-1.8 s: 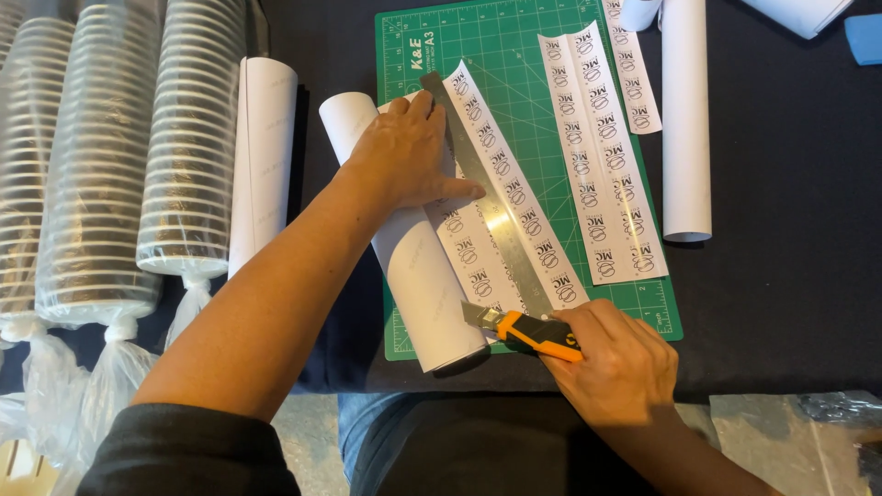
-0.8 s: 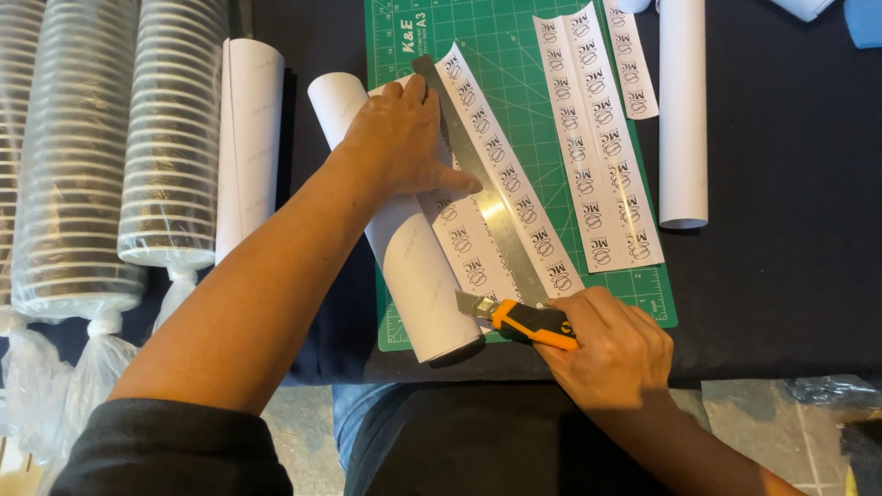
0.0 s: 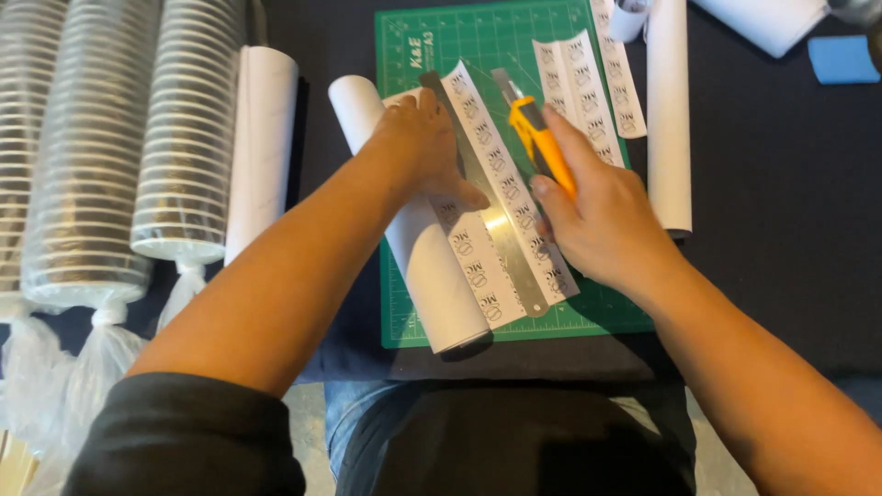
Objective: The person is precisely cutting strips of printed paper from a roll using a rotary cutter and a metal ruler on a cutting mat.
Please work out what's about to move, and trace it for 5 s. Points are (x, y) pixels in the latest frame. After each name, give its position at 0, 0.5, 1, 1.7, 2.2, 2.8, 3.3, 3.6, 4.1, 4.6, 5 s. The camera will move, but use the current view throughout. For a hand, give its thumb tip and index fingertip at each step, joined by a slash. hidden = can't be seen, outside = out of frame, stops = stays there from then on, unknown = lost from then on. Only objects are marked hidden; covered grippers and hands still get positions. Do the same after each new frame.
orange and black utility knife: (535, 135) (459, 104) (452, 105) (449, 108) (473, 151) (506, 220) (539, 277) (553, 307) (581, 355) (598, 262) (686, 195)
printed paper strip: hidden hidden hidden hidden hidden hidden hidden (508, 181) (508, 181) (508, 184) (583, 131)
left hand: (491, 208)/(449, 112) (487, 203)/(437, 118) (478, 190)/(438, 121) (491, 212)/(453, 117) (495, 210)/(444, 128) (496, 212)/(444, 137) (498, 213)/(448, 143) (499, 214)/(448, 140) (499, 216)/(446, 145) (496, 212)/(435, 149) (494, 207)/(438, 128)
right hand: (539, 184)/(547, 104) (477, 139)/(463, 92) (476, 135)/(457, 89) (481, 137)/(466, 129) (497, 184)/(479, 141) (529, 264)/(508, 204) (559, 332)/(541, 267) (578, 374)/(559, 301) (613, 433)/(619, 419) (582, 291)/(614, 278) (662, 234)/(694, 215)

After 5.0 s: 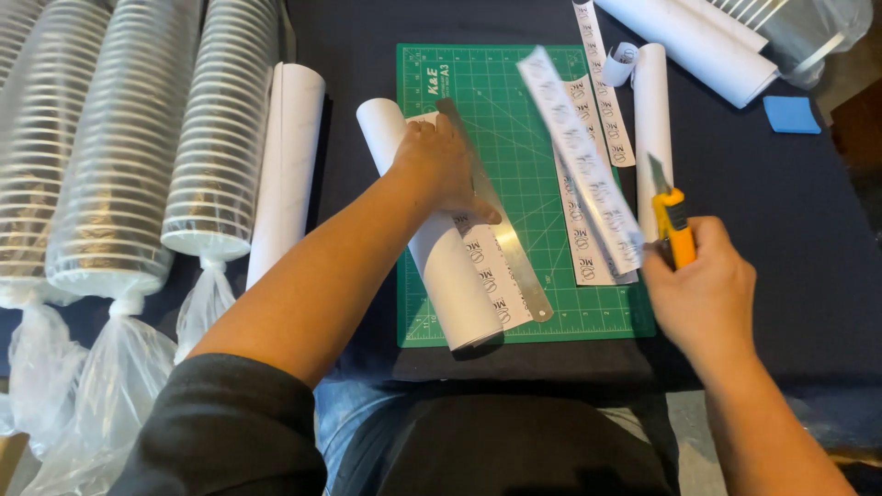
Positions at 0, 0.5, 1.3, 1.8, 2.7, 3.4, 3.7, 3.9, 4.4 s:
orange and black utility knife: (673, 218) (522, 292) (528, 274) (528, 283) (528, 324) (533, 337) stops
metal ruler: (495, 211) (491, 205) (507, 191) (492, 203) (485, 216) (485, 220) stops
roll of printed paper: (431, 234) (398, 240) (427, 238) (416, 249) (406, 255) stops
left hand: (502, 222)/(452, 150) (412, 186)/(372, 129) (429, 180)/(400, 152) (458, 174)/(434, 160) (471, 192)/(430, 146) (471, 192)/(430, 151) (471, 192)/(432, 144) stops
right hand: (652, 251)/(679, 236) (533, 313)/(542, 286) (548, 291)/(550, 262) (548, 298)/(543, 266) (541, 336)/(548, 305) (545, 343)/(553, 308) (541, 342)/(553, 307) (547, 341)/(554, 309) (549, 332)/(560, 316)

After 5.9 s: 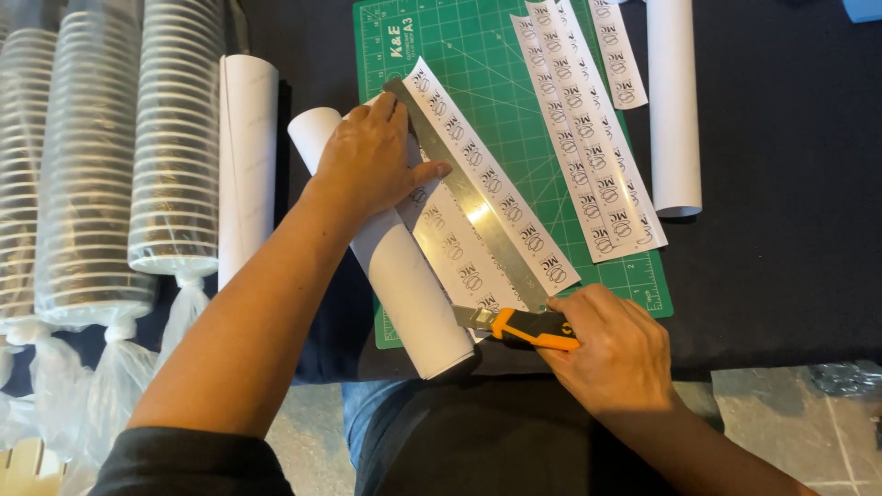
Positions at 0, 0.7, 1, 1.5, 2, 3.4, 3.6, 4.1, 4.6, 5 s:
orange and black utility knife: (525, 327) (525, 328) (526, 329) (524, 327) (531, 321) (418, 99) (416, 100) (406, 103) (424, 128) (460, 177)
roll of printed paper: (383, 245) (385, 247) (385, 247) (383, 243) (383, 241) (405, 235) stops
left hand: (450, 169)/(401, 119) (450, 168)/(401, 113) (450, 167)/(402, 116) (457, 187)/(404, 119) (464, 199)/(404, 123) (476, 214)/(411, 117) (475, 214)/(416, 114) (473, 213)/(411, 102) (474, 211)/(413, 112) (479, 210)/(418, 127)
right hand: (530, 325)/(553, 304) (527, 326)/(552, 304) (539, 330)/(552, 304) (535, 319)/(550, 302) (546, 337)/(553, 308) (441, 123)/(418, 76) (441, 126)/(414, 83) (440, 129)/(407, 83) (460, 161)/(437, 133) (494, 211)/(462, 154)

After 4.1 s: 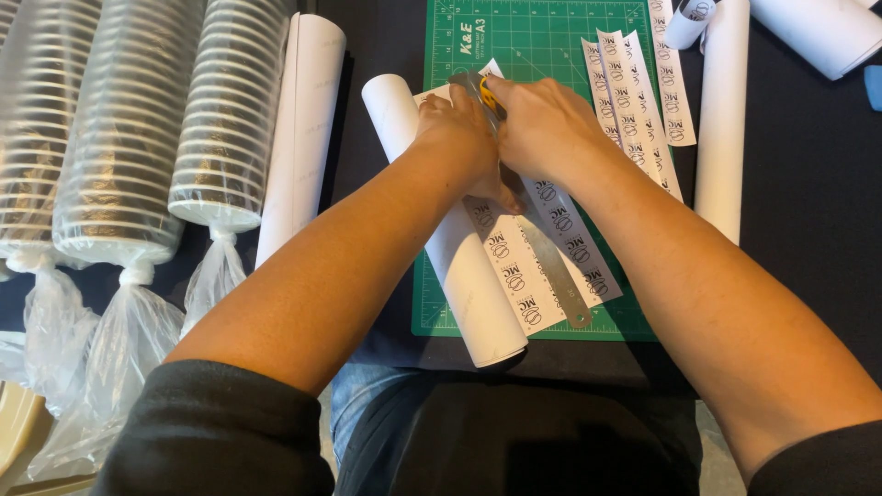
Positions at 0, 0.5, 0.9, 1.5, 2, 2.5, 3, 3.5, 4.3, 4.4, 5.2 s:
orange and black utility knife: (489, 98) (504, 125) (531, 179) (574, 265) (606, 326) (657, 367) (657, 238) (581, 297) (580, 242) (580, 245) (567, 275)
metal ruler: (521, 208) (521, 208) (518, 197) (518, 196) (517, 197) (518, 198) (522, 199) (520, 194) (548, 162) (550, 161) (529, 186)
roll of printed paper: (448, 227) (446, 227) (447, 225) (448, 224) (444, 221) (445, 221) (444, 226) (437, 231) (439, 211) (446, 216) (435, 229)
printed paper strip: hidden hidden hidden hidden (543, 180) (543, 180) (558, 171) (642, 142) stops
left hand: (526, 216)/(479, 99) (528, 215)/(479, 109) (535, 215)/(481, 125) (534, 220)/(483, 119) (535, 219)/(481, 123) (538, 218)/(485, 118) (528, 208)/(468, 109) (524, 182)/(459, 99) (432, 144)/(398, 85) (442, 155)/(409, 92) (516, 157)/(478, 101)
right hand: (521, 129)/(491, 79) (536, 163)/(513, 133) (561, 216)/(534, 157) (594, 308)/(574, 247) (634, 391)/(615, 319) (663, 419)/(675, 331) (640, 268)/(670, 244) (564, 316)/(587, 283) (595, 270)/(597, 242) (595, 271)/(597, 242) (582, 296)/(580, 261)

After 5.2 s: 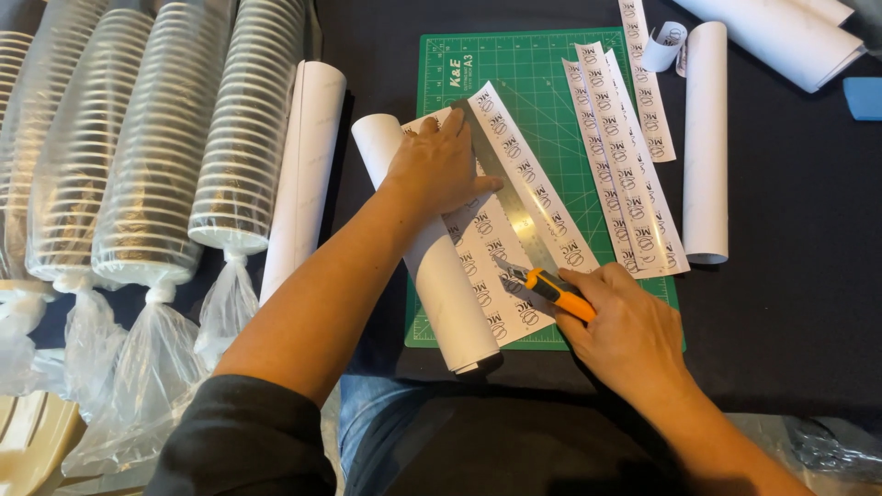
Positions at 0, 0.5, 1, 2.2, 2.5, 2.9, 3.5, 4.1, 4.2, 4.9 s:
orange and black utility knife: (550, 289) (561, 322) (562, 326) (563, 330) (564, 330) (566, 329) (564, 332) (566, 330) (566, 330) (587, 192)
left hand: (501, 180)/(465, 131) (502, 183)/(462, 137) (502, 184)/(461, 134) (501, 184)/(464, 125) (502, 182)/(465, 119) (500, 183)/(466, 122) (501, 183)/(465, 118) (502, 182)/(466, 117) (502, 182)/(466, 117) (517, 220)/(467, 117)
right hand: (564, 309)/(563, 276) (581, 331)/(579, 305) (580, 335)/(580, 303) (575, 338)/(584, 308) (579, 334)/(589, 314) (575, 330)/(589, 312) (576, 332)/(590, 313) (579, 331)/(594, 315) (580, 332)/(594, 315) (585, 228)/(593, 168)

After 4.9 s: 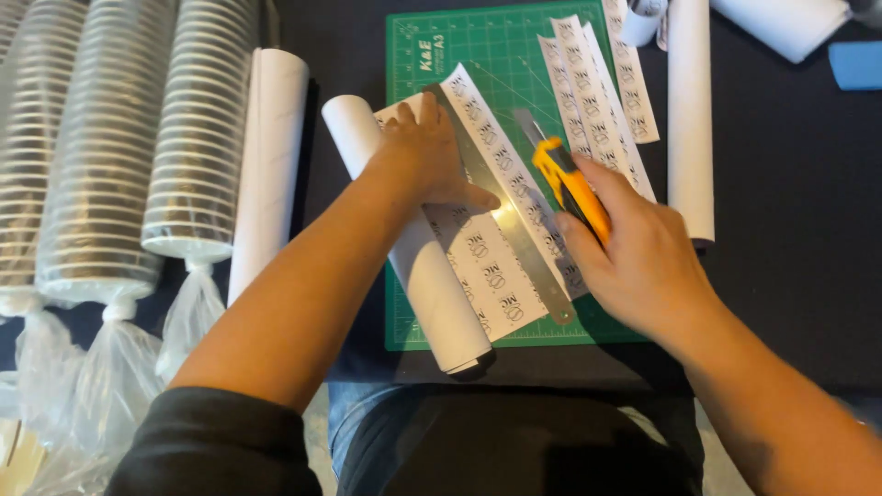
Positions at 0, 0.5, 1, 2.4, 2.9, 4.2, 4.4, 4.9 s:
orange and black utility knife: (568, 182) (465, 106) (459, 104) (518, 215) (562, 282) (623, 232) (694, 188) (535, 312)
roll of printed paper: (411, 238) (420, 237) (420, 237) (427, 230) (425, 226) (422, 229) (419, 232) (391, 247)
printed paper strip: hidden hidden hidden hidden (515, 177) (525, 173) (614, 130) (617, 133)
left hand: (498, 211)/(441, 103) (503, 210)/(436, 114) (503, 207)/(435, 112) (508, 212)/(451, 124) (509, 209)/(461, 120) (499, 211)/(443, 113) (494, 209)/(440, 113) (406, 181)/(343, 114)
right hand: (567, 221)/(574, 155) (486, 138)/(464, 91) (476, 138)/(459, 96) (542, 249)/(524, 194) (584, 332)/(568, 267) (604, 265)/(629, 241) (677, 222)/(712, 198) (547, 331)/(554, 292)

